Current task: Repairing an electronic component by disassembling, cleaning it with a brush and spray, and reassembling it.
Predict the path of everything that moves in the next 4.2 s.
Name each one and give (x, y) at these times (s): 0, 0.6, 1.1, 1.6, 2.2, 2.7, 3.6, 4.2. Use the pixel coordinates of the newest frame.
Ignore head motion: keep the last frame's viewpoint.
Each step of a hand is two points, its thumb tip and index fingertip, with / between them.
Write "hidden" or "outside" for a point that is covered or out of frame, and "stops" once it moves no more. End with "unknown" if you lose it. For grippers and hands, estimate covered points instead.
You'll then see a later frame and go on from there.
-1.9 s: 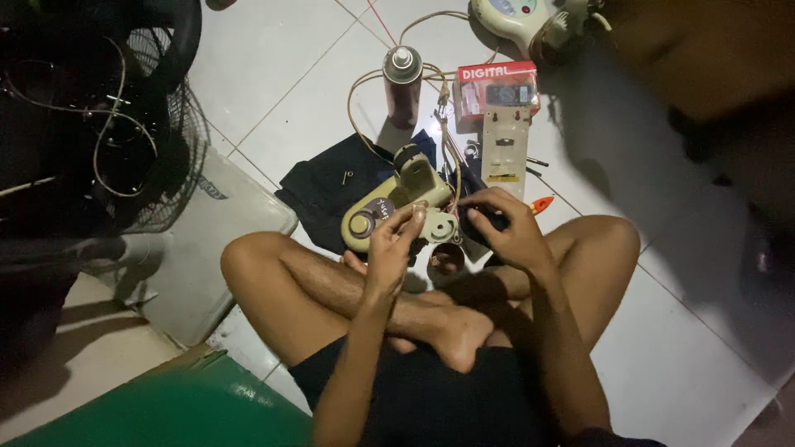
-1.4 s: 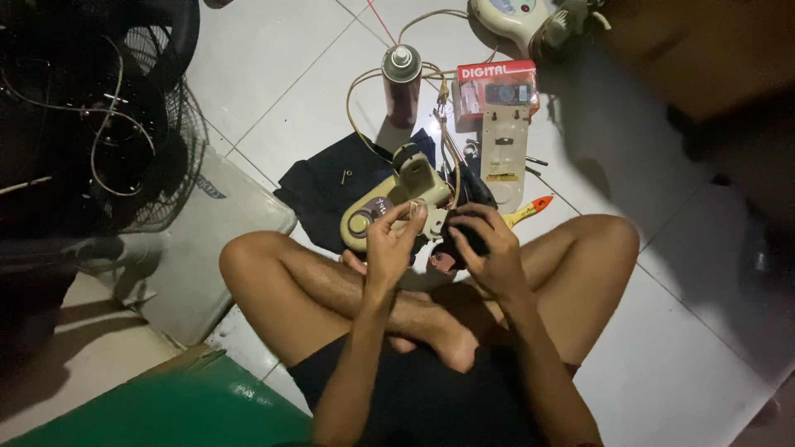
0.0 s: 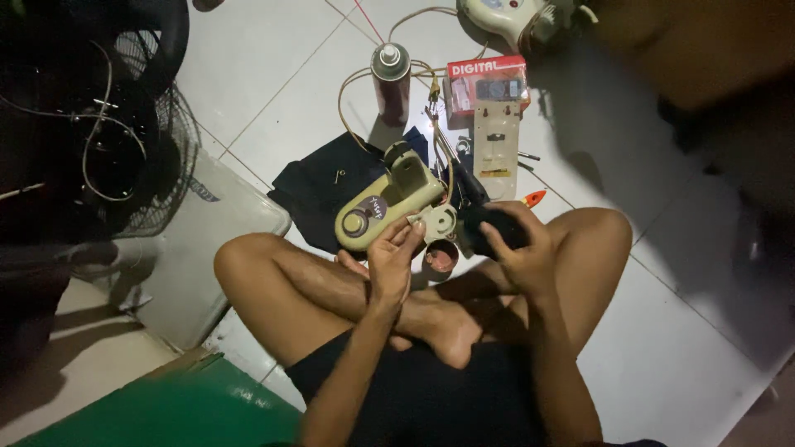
small beige plastic fan joint: (434, 223) (422, 204) (420, 205) (417, 206) (414, 207) stops
small black wiping cloth: (492, 230) (455, 228) (463, 215) (459, 211) (453, 209) (456, 218) (449, 212) (448, 234)
left hand: (422, 224)/(414, 209) (415, 211)/(400, 194) (416, 213)/(398, 195) (413, 220)/(393, 201) (411, 219)/(393, 200) (418, 219)/(399, 198) (411, 222)/(392, 197) (399, 221)/(384, 200)
right hand: (479, 226)/(485, 210) (438, 227)/(437, 215) (448, 216)/(446, 206) (441, 206)/(441, 191) (446, 213)/(441, 179) (439, 205)/(441, 198) (431, 195)/(434, 191) (426, 216)/(433, 215)

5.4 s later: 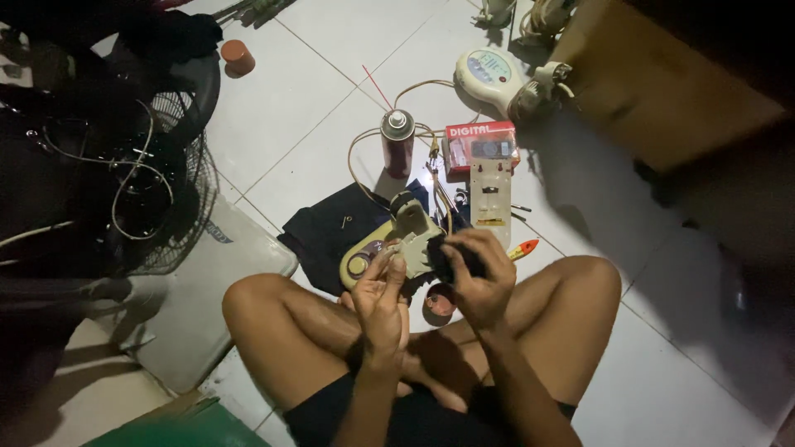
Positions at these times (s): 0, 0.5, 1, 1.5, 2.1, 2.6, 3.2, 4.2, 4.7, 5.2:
small beige plastic fan joint: (414, 253) (413, 254) (418, 251) (425, 249) hidden hidden (430, 247) (419, 251) (414, 250) (412, 246)
small black wiping cloth: (453, 261) (448, 264) (478, 277) (498, 273) (443, 239) (442, 247) (468, 267) (462, 280) (454, 264) (462, 271)
left hand: (400, 260)/(395, 245) (410, 260)/(397, 241) (401, 256)/(399, 243) (407, 259)/(402, 245) (411, 251)/(408, 237) (408, 256)/(411, 250) (425, 269)/(414, 228) (404, 254)/(415, 240) (426, 261)/(411, 235) (400, 256)/(398, 239)
right hand: (442, 244)/(447, 245) (440, 252)/(443, 245) (483, 254)/(476, 255) (470, 267)/(489, 252) (426, 268)/(410, 234) (437, 280)/(418, 262) (457, 272)/(456, 249) (458, 258)/(463, 252) (432, 269)/(433, 240) (450, 269)/(442, 248)

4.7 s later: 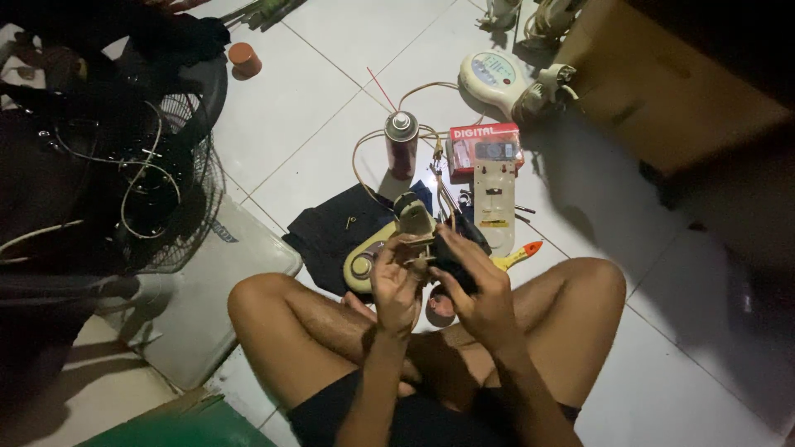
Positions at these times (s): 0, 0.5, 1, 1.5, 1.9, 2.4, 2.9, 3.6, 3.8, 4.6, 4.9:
small beige plastic fan joint: (417, 250) (415, 246) (418, 252) (423, 254) (411, 256) (427, 253) (421, 262) (430, 270) (428, 269) (445, 288) (427, 268)
small black wiping cloth: (456, 263) (464, 270) (465, 265) (485, 266) (458, 271) (449, 285) (440, 276) (478, 284) (467, 274) (481, 265) (461, 281)
left hand: (429, 260)/(414, 235) (403, 256)/(401, 238) (400, 254)/(406, 233) (405, 258)/(413, 237) (413, 263)/(408, 244) (432, 256)/(423, 237) (409, 250)/(421, 248) (418, 256)/(430, 256) (419, 252)/(427, 260) (435, 263)/(452, 266) (415, 257)/(431, 255)
right hand: (435, 268)/(435, 239) (452, 268)/(445, 247) (486, 253)/(476, 235) (468, 259)/(477, 245) (435, 262)/(426, 253) (427, 287)/(425, 282) (430, 289)/(428, 253) (463, 281)/(462, 263) (457, 278)/(442, 263) (466, 270)/(456, 247) (452, 285)/(439, 272)

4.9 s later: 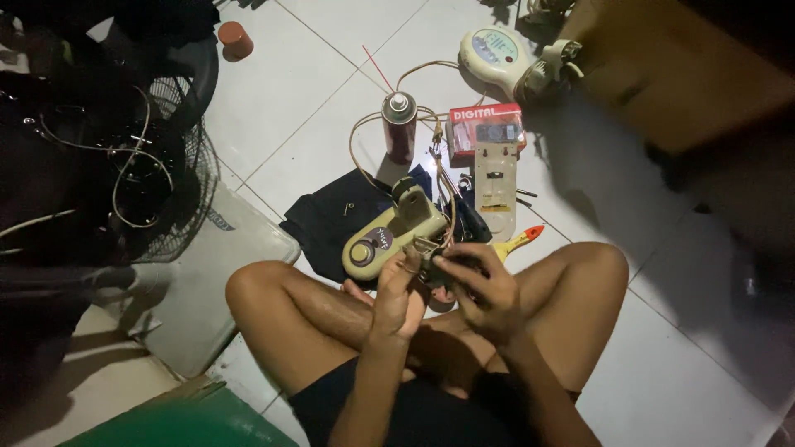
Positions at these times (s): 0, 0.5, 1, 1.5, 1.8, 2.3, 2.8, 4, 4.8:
small beige plastic fan joint: (426, 258) (421, 263) (415, 265) (421, 265) (421, 265) (413, 254) (392, 237) (404, 243) (408, 237)
small black wiping cloth: (461, 272) (464, 277) (452, 289) (455, 290) (456, 290) (449, 269) (491, 245) (469, 247) (469, 247)
spray can with red straw: (399, 127) (399, 127) (399, 127) (399, 127) (399, 127) (399, 127) (399, 127) (545, 176) (500, 307)
left hand: (413, 247)/(430, 245) (427, 266)/(422, 248) (411, 268)/(412, 248) (407, 265)/(417, 249) (412, 264)/(418, 247) (411, 253)/(415, 247) (391, 240)/(379, 229) (411, 255)/(397, 231) (406, 256)/(403, 233)
right hand: (451, 275)/(438, 263) (448, 269)/(445, 261) (435, 275)/(436, 264) (445, 270)/(445, 259) (440, 276)/(445, 267) (436, 266)/(434, 259) (488, 233)/(490, 224) (612, 149)/(538, 122) (484, 330)/(499, 277)

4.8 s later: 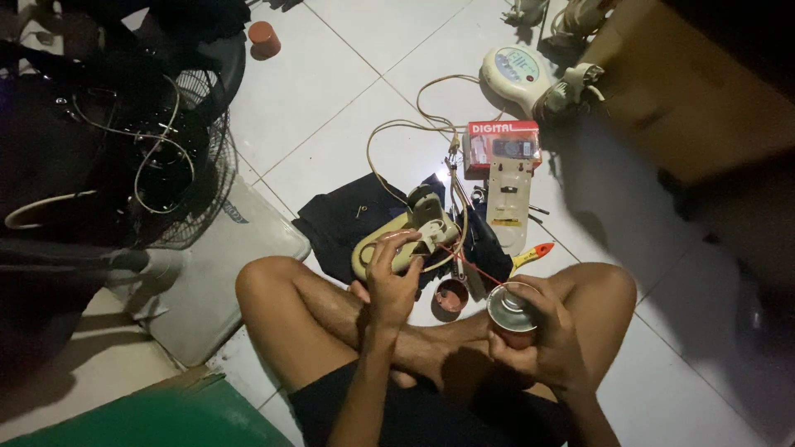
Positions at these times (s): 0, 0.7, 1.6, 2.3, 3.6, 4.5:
small beige plastic fan joint: (422, 241) (425, 242) (425, 244) (426, 257) (401, 247) (409, 269)
small black wiping cloth: (489, 255) (489, 255) (489, 255) (489, 255) (494, 252) (433, 239)
spray can with red straw: (513, 317) (513, 314) (523, 265) (421, 139) (430, 136) (430, 136)
left hand: (419, 260)/(418, 236) (424, 261)/(419, 240) (427, 264)/(421, 242) (432, 268)/(422, 247) (408, 255)/(396, 238) (424, 265)/(420, 249)
right hand: (493, 339)/(513, 287) (491, 334)/(513, 284) (494, 279)/(534, 228) (414, 144)/(434, 90) (493, 264)/(497, 245) (439, 276)/(433, 243)

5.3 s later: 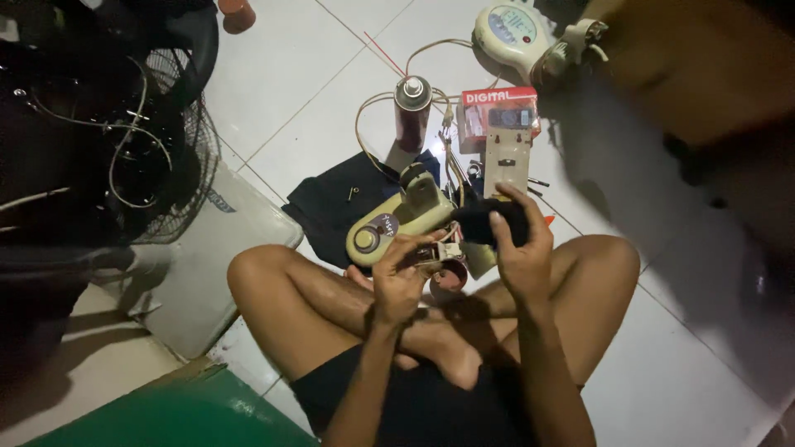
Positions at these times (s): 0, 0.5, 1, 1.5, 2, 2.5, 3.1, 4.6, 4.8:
small beige plastic fan joint: (436, 252) (419, 249) (431, 249) (422, 243) (416, 243) (419, 245) hidden (433, 232) (433, 234)
small black wiping cloth: (489, 223) (455, 275) (488, 223) (460, 269) (447, 258) (449, 254) (454, 230) (446, 267) (483, 258)
left hand: (444, 261)/(436, 242) (436, 254)/(426, 237) (430, 254)/(421, 236) (405, 240)/(409, 224) (406, 244)/(413, 227) (419, 244)/(420, 228) (419, 237)/(431, 228) (405, 236)/(420, 219) (402, 235)/(416, 218)
right hand: (492, 219)/(492, 194) (441, 276)/(433, 252) (486, 208)/(476, 198) (463, 279)/(451, 256) (447, 275)/(438, 250) (439, 262)/(429, 238) (435, 247)/(441, 215) (453, 261)/(445, 248) (484, 248)/(490, 227)

